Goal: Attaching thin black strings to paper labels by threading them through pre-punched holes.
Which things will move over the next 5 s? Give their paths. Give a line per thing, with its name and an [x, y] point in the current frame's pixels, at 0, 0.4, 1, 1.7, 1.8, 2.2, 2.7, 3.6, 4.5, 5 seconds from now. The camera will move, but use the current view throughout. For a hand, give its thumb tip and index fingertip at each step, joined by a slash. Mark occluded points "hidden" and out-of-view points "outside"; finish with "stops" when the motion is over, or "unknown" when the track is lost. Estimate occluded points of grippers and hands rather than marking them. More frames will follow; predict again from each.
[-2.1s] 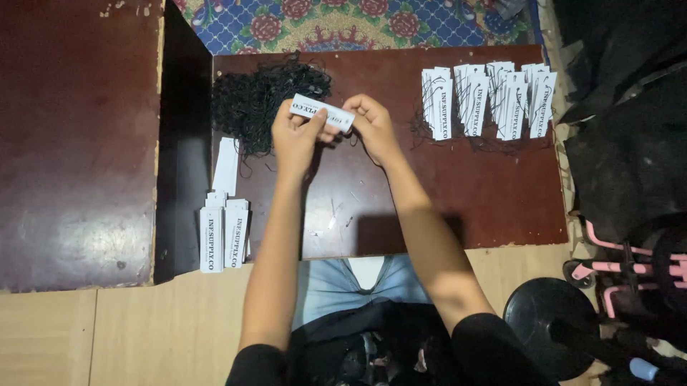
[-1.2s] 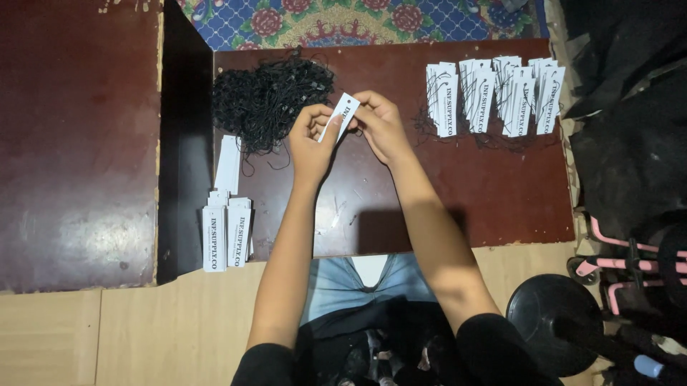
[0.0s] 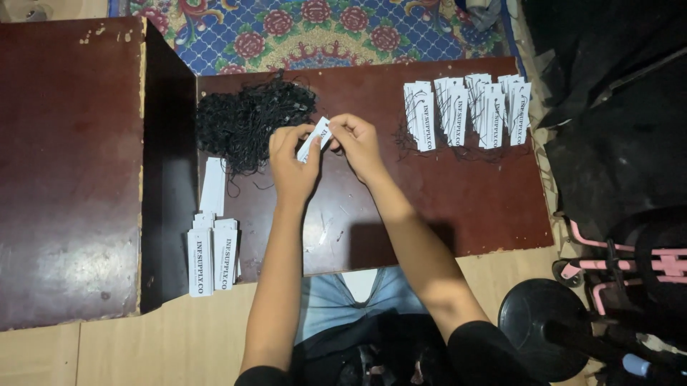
white paper label: [315, 140] [321, 156] [322, 159] [336, 142] [338, 139] [345, 133] [344, 135] [461, 122] [528, 115] [524, 117]
thin black string: [331, 131] [328, 131] [323, 133] [319, 125] [324, 125] [340, 133] [343, 139] hidden [527, 112] [524, 113]
left hand: [317, 135]/[315, 127] [323, 137]/[319, 123] [321, 134]/[321, 131] [293, 129]/[298, 143] [303, 131]/[306, 143] [330, 144]/[332, 135] [341, 152]/[350, 151] [336, 136]/[338, 132] stops
right hand: [331, 124]/[327, 126] [328, 130]/[324, 130] [328, 131]/[322, 135] [349, 118]/[344, 120] [354, 116]/[348, 118] [358, 109]/[352, 112] [350, 114]/[346, 115] [465, 113]/[463, 107] [539, 103]/[539, 103] [540, 108]/[537, 105]

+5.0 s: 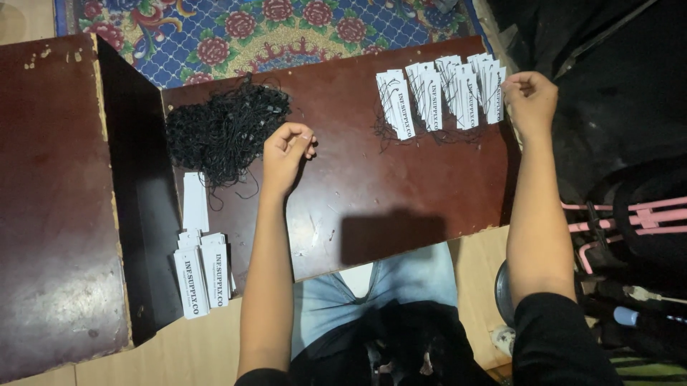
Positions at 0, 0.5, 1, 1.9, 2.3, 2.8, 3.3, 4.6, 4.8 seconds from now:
thin black string: hidden hidden [292, 117] [300, 131] [314, 139] [321, 140] [315, 139] [310, 145] [310, 145]
left hand: [308, 133]/[311, 136] [284, 125]/[286, 123] [259, 124]/[263, 124] [294, 135]/[297, 124] [280, 128]/[282, 122] [258, 128]/[259, 120] [298, 133]/[301, 138] [309, 139]/[309, 150] [305, 140]/[305, 152]
right hand: [508, 84]/[506, 82] [412, 93]/[408, 90] [301, 122]/[297, 113] [308, 145]/[308, 140] [341, 136]/[341, 139] [362, 130]/[365, 138] [340, 134]/[334, 124] [315, 147]/[313, 146] [314, 146]/[312, 146]

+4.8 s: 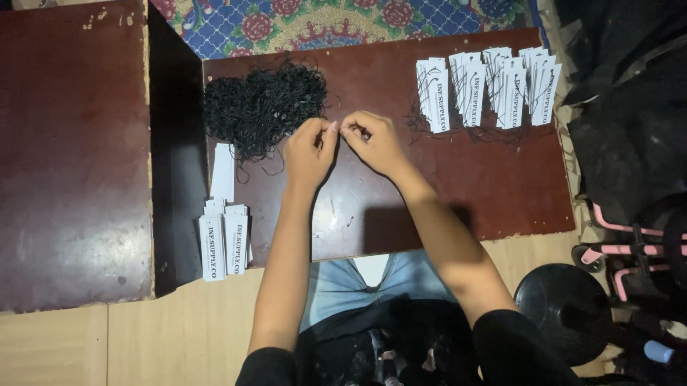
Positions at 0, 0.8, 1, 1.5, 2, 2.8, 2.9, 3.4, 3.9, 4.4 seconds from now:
white paper label: [222, 172] [222, 159] [224, 158] [221, 157] [298, 132] [336, 130] [337, 131] [342, 139] stops
thin black string: [339, 129] [344, 124] [344, 125] [343, 126] [344, 125] [354, 120] stops
left hand: [335, 123]/[333, 135] [221, 175]/[209, 163] [222, 176]/[210, 163] [220, 174]/[213, 161] [295, 143]/[291, 139] [337, 127]/[338, 121] [340, 128]/[337, 120] [344, 128]/[336, 118] [348, 129]/[340, 120] [345, 124]/[340, 118]
right hand: [344, 130]/[342, 129] [349, 126]/[347, 124] [348, 125]/[346, 124] [349, 125]/[346, 124] [349, 125]/[347, 122] [352, 119]/[347, 114] stops

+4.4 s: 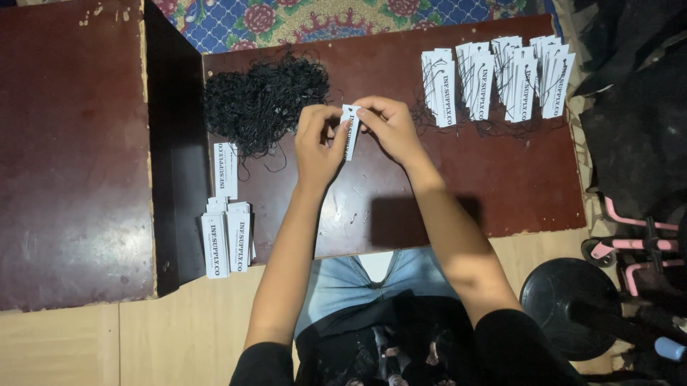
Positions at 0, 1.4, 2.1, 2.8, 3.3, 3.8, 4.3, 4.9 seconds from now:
white paper label: [349, 133] [348, 137] [348, 134] [358, 113] [369, 112] [366, 117] [355, 109] [345, 103]
thin black string: [355, 110] [349, 112] [340, 114] [350, 111] [365, 114] [365, 116] [357, 130] [351, 129]
left hand: [348, 118]/[343, 113] [342, 118]/[342, 118] [321, 118]/[331, 127] [335, 124]/[339, 131] [352, 145]/[354, 149] [358, 130]/[349, 134] [352, 122]/[352, 122] [347, 120]/[344, 119]
right hand: [358, 110]/[348, 106] [353, 111]/[344, 106] [358, 109]/[351, 105] [375, 95]/[369, 87] [385, 92]/[379, 85] [381, 94]/[375, 90] [363, 106]/[362, 99] [354, 115]/[350, 106]

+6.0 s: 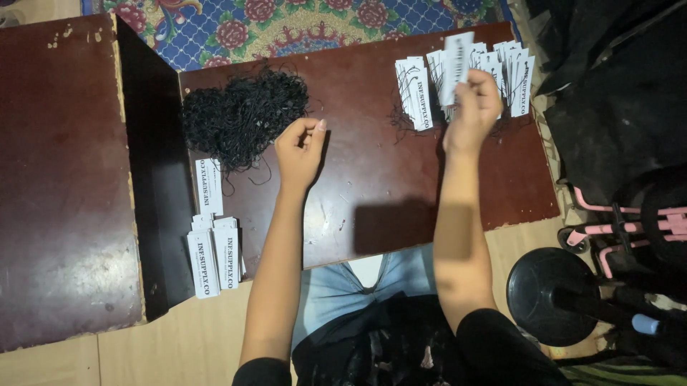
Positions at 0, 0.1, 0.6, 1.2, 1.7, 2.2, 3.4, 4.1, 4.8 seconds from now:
white paper label: [456, 68] [478, 69] [474, 83] [479, 86] [474, 85] [476, 85] [478, 74] [484, 91] [484, 91]
thin black string: [455, 75] [478, 74] hidden hidden hidden hidden hidden hidden hidden
left hand: [321, 124]/[323, 133] [320, 123]/[322, 134] [322, 121]/[324, 128] [322, 121]/[324, 127] [324, 122]/[325, 128] [324, 123]/[326, 128] [326, 125]/[326, 137] [288, 109]/[292, 116] [287, 108]/[289, 107]
right hand: [457, 84]/[459, 80] [478, 88]/[478, 82] [478, 100]/[476, 93] [480, 104]/[481, 94] [468, 107]/[467, 99] [469, 108]/[469, 103] [447, 94]/[471, 72] [335, 143]/[335, 129] [308, 109]/[310, 107]

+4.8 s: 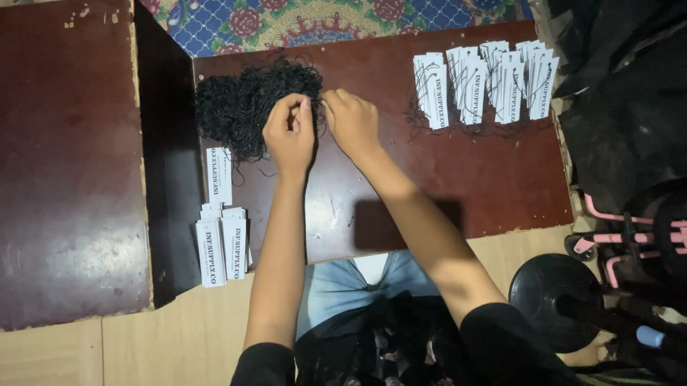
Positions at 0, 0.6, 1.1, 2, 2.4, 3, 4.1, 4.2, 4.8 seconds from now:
thin black string: [319, 102] [325, 104] [337, 122] [346, 119] [337, 121] [329, 131] [334, 124] [332, 124] [327, 126]
left hand: [302, 101]/[304, 100] [316, 110]/[324, 98] [319, 108]/[324, 107] [297, 108]/[302, 102] [326, 124]/[327, 118] [329, 131]/[327, 132] [329, 123]/[334, 126] [325, 122]/[329, 126] [323, 127]/[324, 136]
right hand: [322, 102]/[325, 101] [330, 104]/[335, 107] [355, 102]/[357, 126] [374, 111]/[388, 118] [349, 123]/[347, 112] [330, 130]/[330, 128] [337, 123]/[337, 122] [334, 125]/[335, 113] [329, 128]/[330, 129]

